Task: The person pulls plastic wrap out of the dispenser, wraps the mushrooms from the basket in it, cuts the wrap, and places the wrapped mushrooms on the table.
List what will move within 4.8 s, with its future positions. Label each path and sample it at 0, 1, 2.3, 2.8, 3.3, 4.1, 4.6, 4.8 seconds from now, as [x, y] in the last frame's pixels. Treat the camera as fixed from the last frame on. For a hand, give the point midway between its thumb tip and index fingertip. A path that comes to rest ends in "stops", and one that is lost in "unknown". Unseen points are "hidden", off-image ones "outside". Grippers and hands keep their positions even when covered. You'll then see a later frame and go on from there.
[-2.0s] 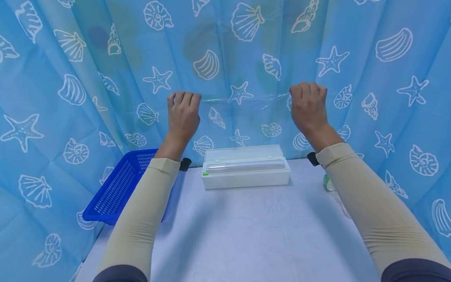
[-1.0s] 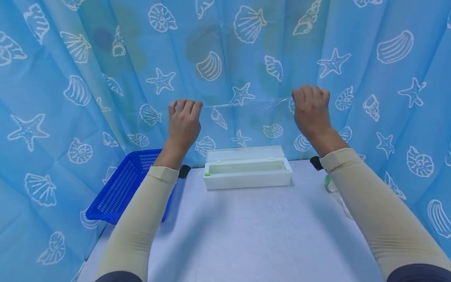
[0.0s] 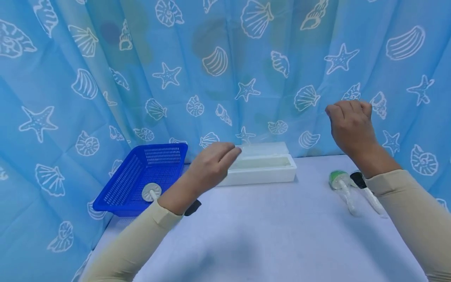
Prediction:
clear plastic wrap sheet: [268, 147] [262, 202] [260, 215] [257, 217] stops
left hand: [239, 152] [221, 239] [228, 266] [221, 225] [213, 176] [212, 169] [203, 154] [196, 149]
right hand: [328, 111] [328, 223] [310, 267] [309, 230] [299, 168] [293, 163] [292, 158] [293, 158]

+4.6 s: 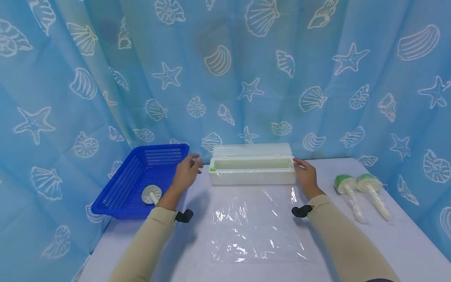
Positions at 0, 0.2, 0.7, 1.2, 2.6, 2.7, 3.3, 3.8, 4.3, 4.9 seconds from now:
green-capped mushroom with white stem: [153, 196] [153, 196] [153, 196] [155, 196] [168, 178] [170, 175] [172, 157] [181, 151] [203, 153] [222, 167]
left hand: [205, 157] [197, 151] [169, 166] [167, 182] [168, 181] [170, 177] [171, 160] [180, 153] [201, 157] [219, 168]

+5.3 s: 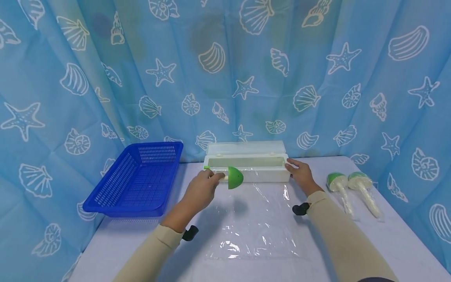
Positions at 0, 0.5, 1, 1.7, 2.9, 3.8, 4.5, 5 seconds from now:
green-capped mushroom with white stem: [228, 177] [248, 198] [259, 214] [265, 221] [266, 227] stops
left hand: [225, 178] [243, 196] [253, 211] [258, 218] [257, 219] [220, 254] [217, 250] [215, 224]
right hand: [288, 161] [288, 161] [288, 161] [288, 161] [288, 161] [296, 230] [296, 248] [295, 225]

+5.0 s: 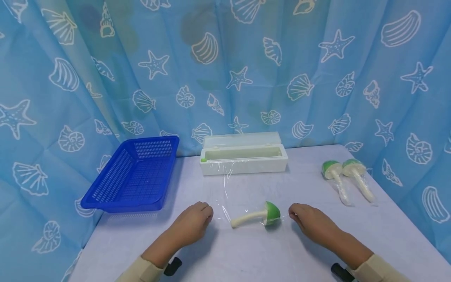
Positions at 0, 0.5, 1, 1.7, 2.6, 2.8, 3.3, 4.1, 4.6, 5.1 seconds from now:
clear plastic wrap sheet: [247, 201] [247, 194] [245, 192] [245, 190] [243, 180] [244, 180] [244, 178] [245, 176] [246, 178] [244, 180]
green-capped mushroom with white stem: [260, 215] [257, 204] [255, 201] [253, 196] [250, 181] [250, 181] [249, 180] [252, 176] [251, 179] [249, 179]
left hand: [213, 216] [219, 202] [220, 208] [222, 203] [221, 187] [221, 187] [221, 184] [219, 174] [216, 180] [217, 184]
right hand: [291, 214] [281, 196] [277, 195] [274, 193] [274, 178] [272, 175] [267, 172] [273, 171] [274, 172] [274, 175]

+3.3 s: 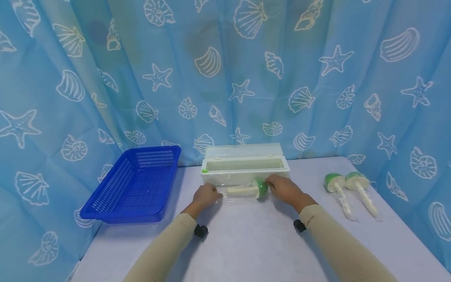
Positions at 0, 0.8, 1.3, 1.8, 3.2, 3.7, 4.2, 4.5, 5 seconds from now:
clear plastic wrap sheet: [245, 189] [247, 187] [248, 189] [244, 191] [238, 188] [229, 176] stops
left hand: [222, 194] [220, 184] [217, 190] [217, 194] [216, 182] [206, 173] [216, 167] [216, 170] [216, 173]
right hand: [268, 182] [275, 182] [276, 183] [276, 186] [278, 176] [269, 164] [248, 165] [240, 165] [219, 168]

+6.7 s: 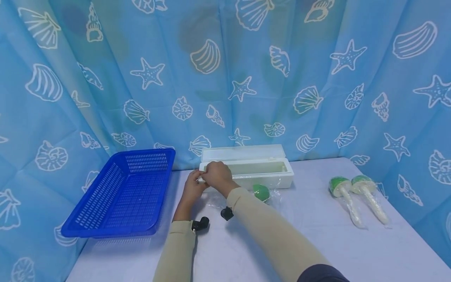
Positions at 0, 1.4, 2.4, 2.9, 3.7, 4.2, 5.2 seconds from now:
clear plastic wrap sheet: [248, 196] [248, 196] [248, 196] [248, 196] [248, 196] [274, 225] [269, 218]
small green slide cutter: [203, 175] [216, 175] [271, 173] [289, 171] stops
left hand: [213, 177] [215, 177] [214, 178] [215, 177] [217, 180] [217, 181] [223, 199]
right hand: [211, 175] [222, 176] [273, 169] [290, 170] [276, 175] [266, 177] [263, 182]

